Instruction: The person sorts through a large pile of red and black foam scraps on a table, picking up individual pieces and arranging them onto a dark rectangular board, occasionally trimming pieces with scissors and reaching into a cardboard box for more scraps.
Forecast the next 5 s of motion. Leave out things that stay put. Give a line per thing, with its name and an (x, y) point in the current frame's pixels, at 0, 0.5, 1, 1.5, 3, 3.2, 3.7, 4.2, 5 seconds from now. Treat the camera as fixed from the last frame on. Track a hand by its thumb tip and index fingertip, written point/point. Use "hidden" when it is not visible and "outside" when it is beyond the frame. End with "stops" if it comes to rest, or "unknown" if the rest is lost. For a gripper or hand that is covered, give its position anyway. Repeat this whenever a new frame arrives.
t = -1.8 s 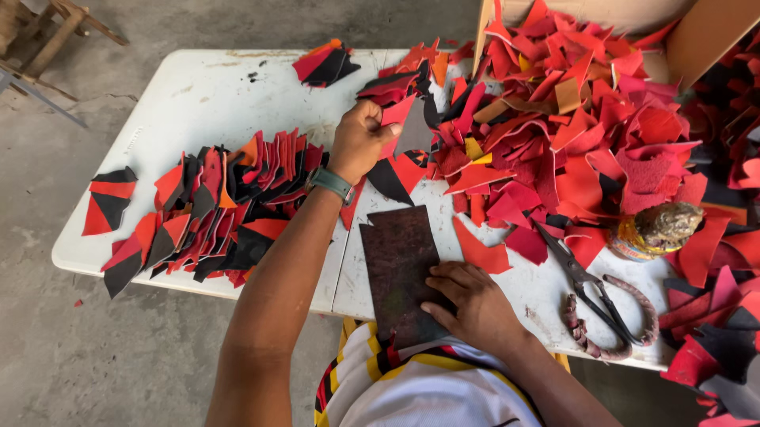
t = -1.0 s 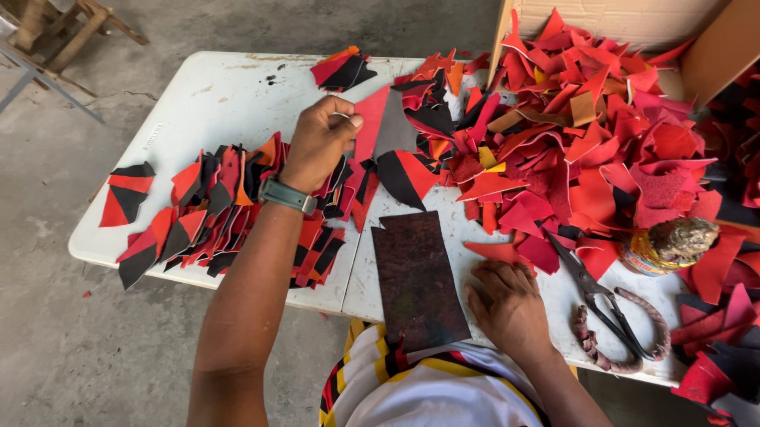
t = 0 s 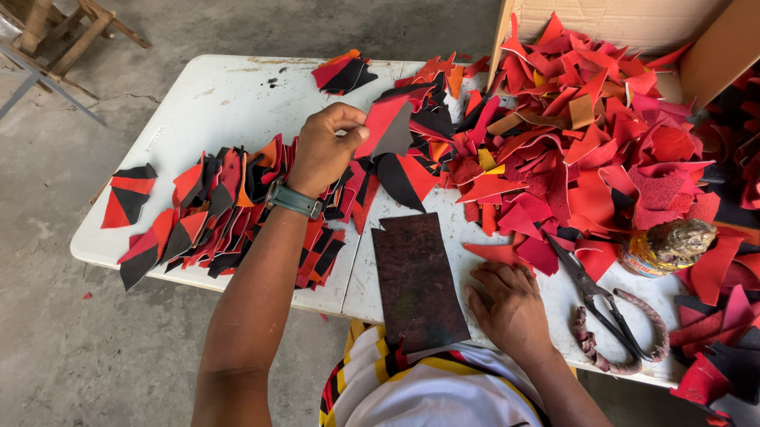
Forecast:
red and grey foam patch: (386, 127) (479, 37) outside outside hidden hidden hidden hidden hidden
orange-red and black foam patch: hidden outside outside outside (458, 187) (427, 222) (426, 226) (441, 231) (442, 235)
crimson foam strip: hidden outside outside outside (559, 192) (494, 227) (492, 228) (489, 228) (482, 232)
left hand: (365, 131)/(364, 120) (458, 50)/(458, 44) outside outside (452, 178)/(449, 164) (434, 241)/(424, 218) (436, 246)/(433, 236) (456, 251)/(452, 237) (459, 252)/(455, 244)
right hand: (471, 291)/(475, 275) (479, 288)/(480, 272) (487, 267)/(490, 249) outside (550, 215)/(551, 203) (492, 251)/(491, 239) (485, 256)/(486, 245) (484, 257)/(482, 245) (475, 256)/(474, 246)

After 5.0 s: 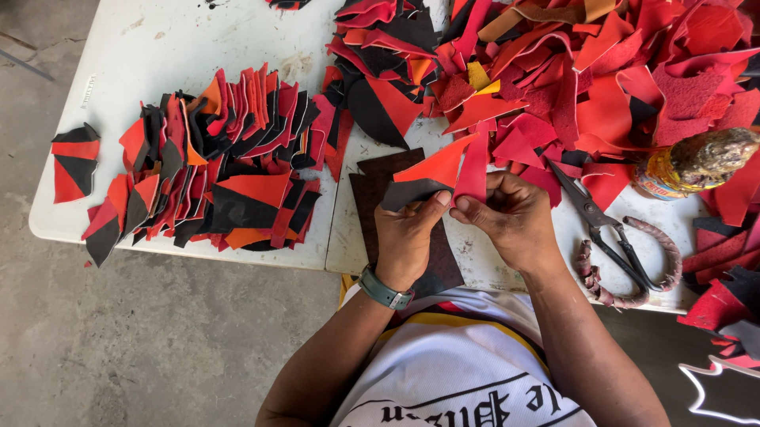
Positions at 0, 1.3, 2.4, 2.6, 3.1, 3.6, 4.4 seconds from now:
orange-red and black foam patch: (425, 177) (459, 200) (459, 197) (461, 198) (462, 202) (475, 213) (467, 217)
crimson foam strip: (473, 168) (518, 214) (501, 202) (501, 199) (494, 203) (509, 211) (501, 218)
left hand: (445, 197)/(440, 189) (481, 221)/(489, 188) (477, 207)/(474, 184) (477, 208)/(475, 185) (472, 213)/(472, 191) (482, 207)/(488, 185) (480, 208)/(482, 176)
right hand: (463, 199)/(463, 187) (499, 224)/(506, 219) (497, 220)/(498, 218) (498, 217)/(499, 217) (494, 218)/(493, 219) (510, 211)/(511, 202) (500, 212)/(500, 206)

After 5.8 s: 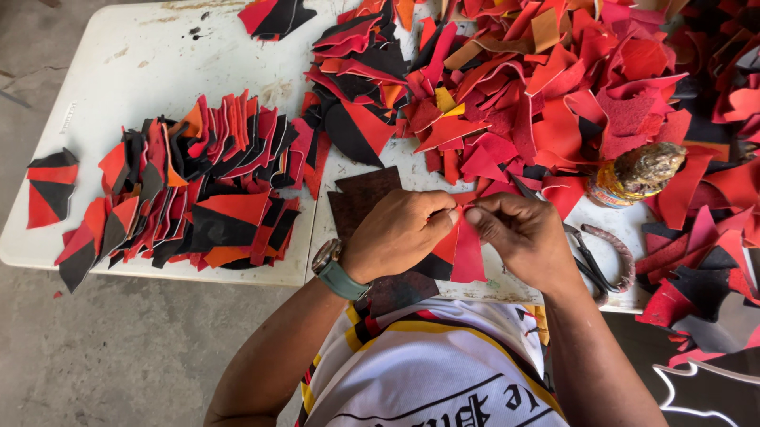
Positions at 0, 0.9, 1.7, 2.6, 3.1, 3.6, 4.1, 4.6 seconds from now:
orange-red and black foam patch: (441, 247) (432, 228) (400, 239) (370, 235) (368, 234) (368, 235) (376, 231) (374, 228)
crimson foam strip: (468, 244) (456, 229) (418, 222) (385, 216) (384, 217) (388, 220) (401, 226) (392, 207)
left hand: (457, 213)/(450, 216) (445, 191)/(439, 194) (413, 220)/(398, 211) (381, 246)/(376, 226) (381, 248)/(373, 230) (382, 253)/(372, 233) (384, 250)/(375, 234) (382, 242)/(383, 222)
right hand: (472, 218)/(468, 218) (460, 210)/(468, 210) (422, 222)/(436, 228) (381, 248)/(379, 211) (391, 256)/(387, 222) (403, 272)/(401, 235) (401, 293)/(404, 249) (385, 247)/(394, 204)

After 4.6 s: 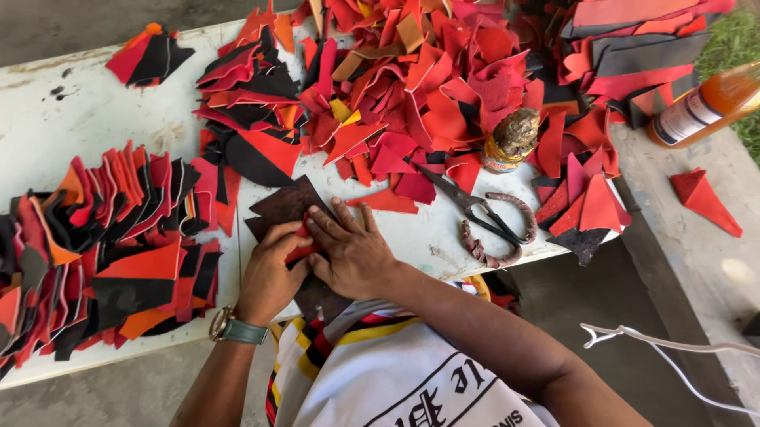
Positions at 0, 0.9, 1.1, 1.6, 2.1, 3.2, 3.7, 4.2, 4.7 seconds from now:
crimson foam strip: (311, 222) (296, 235) (292, 238) (297, 245) (293, 237) (298, 255) (280, 236) (281, 233) (294, 244)
right hand: (313, 262)/(313, 219) (316, 263)/(311, 222) (332, 281)/(325, 238) (353, 302)/(344, 263) (331, 278)/(328, 241) (358, 308)/(347, 265) (319, 275)/(316, 228) (325, 280)/(317, 236) (343, 288)/(340, 261)

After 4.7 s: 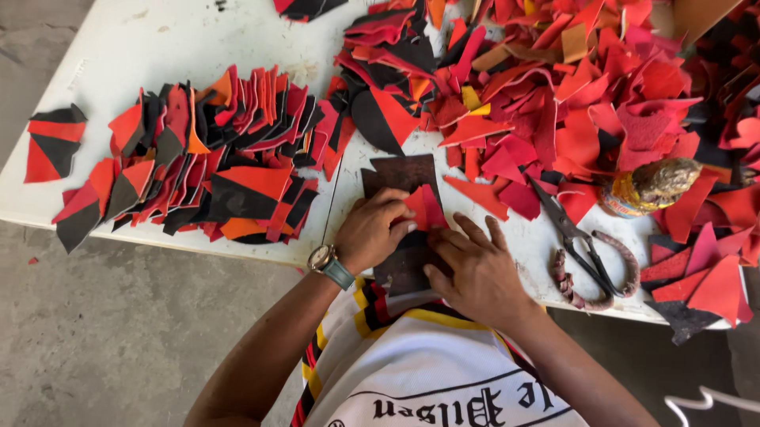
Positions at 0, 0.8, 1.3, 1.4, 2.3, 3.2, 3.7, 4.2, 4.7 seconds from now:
orange-red and black foam patch: (411, 213) (405, 216) (389, 224) stops
left hand: (410, 228)/(408, 217) (411, 225)/(402, 194) (393, 206)/(388, 196) (394, 207)/(388, 197) (395, 209)/(385, 198) (409, 234)/(414, 193) (410, 232)/(430, 203) (407, 235)/(419, 179) (409, 231)/(414, 171)
right hand: (430, 268)/(435, 241) (467, 288)/(473, 286) (434, 295)/(428, 262) (437, 296)/(433, 266) (436, 295)/(442, 274) (437, 295)/(443, 274) (439, 293)/(445, 272) outside/(557, 411) (512, 368)/(533, 353)

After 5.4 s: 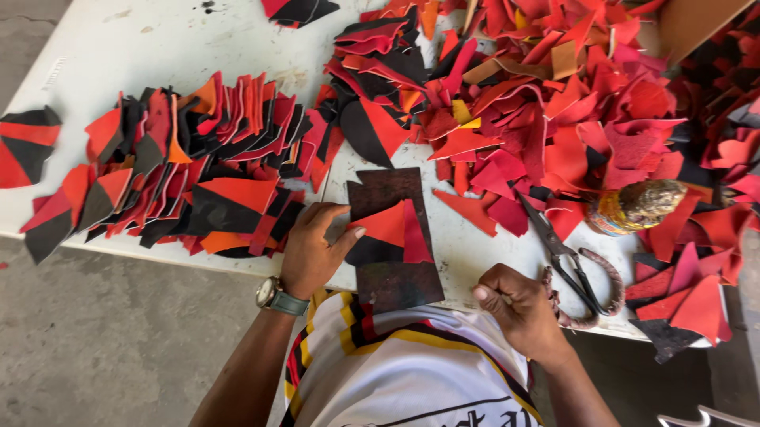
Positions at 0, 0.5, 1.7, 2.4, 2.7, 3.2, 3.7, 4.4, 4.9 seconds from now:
long orange-red foam scrap: (464, 144) (464, 144) (517, 109) (473, 229) (442, 175) (447, 155) (507, 132) (536, 113) (538, 122)
scissors with wrapped handles: (563, 257) (563, 257) (563, 257) (563, 257) (555, 251) (564, 260) (534, 243) (510, 240) (507, 245)
left hand: (361, 230)/(347, 207) (362, 225)/(347, 209) (493, 135)/(480, 146) (486, 196)/(487, 165) (434, 164)/(430, 150) (431, 192)/(439, 179) (508, 167)/(515, 149) (531, 160)/(546, 115) (534, 167)/(550, 124)
right hand: (477, 292)/(485, 298) (470, 292)/(473, 286) (494, 251)/(488, 235) (478, 248)/(468, 236) (552, 264)/(559, 242) (573, 300)/(576, 292) (506, 251)/(510, 268) (487, 249)/(490, 253) (484, 247)/(490, 260)

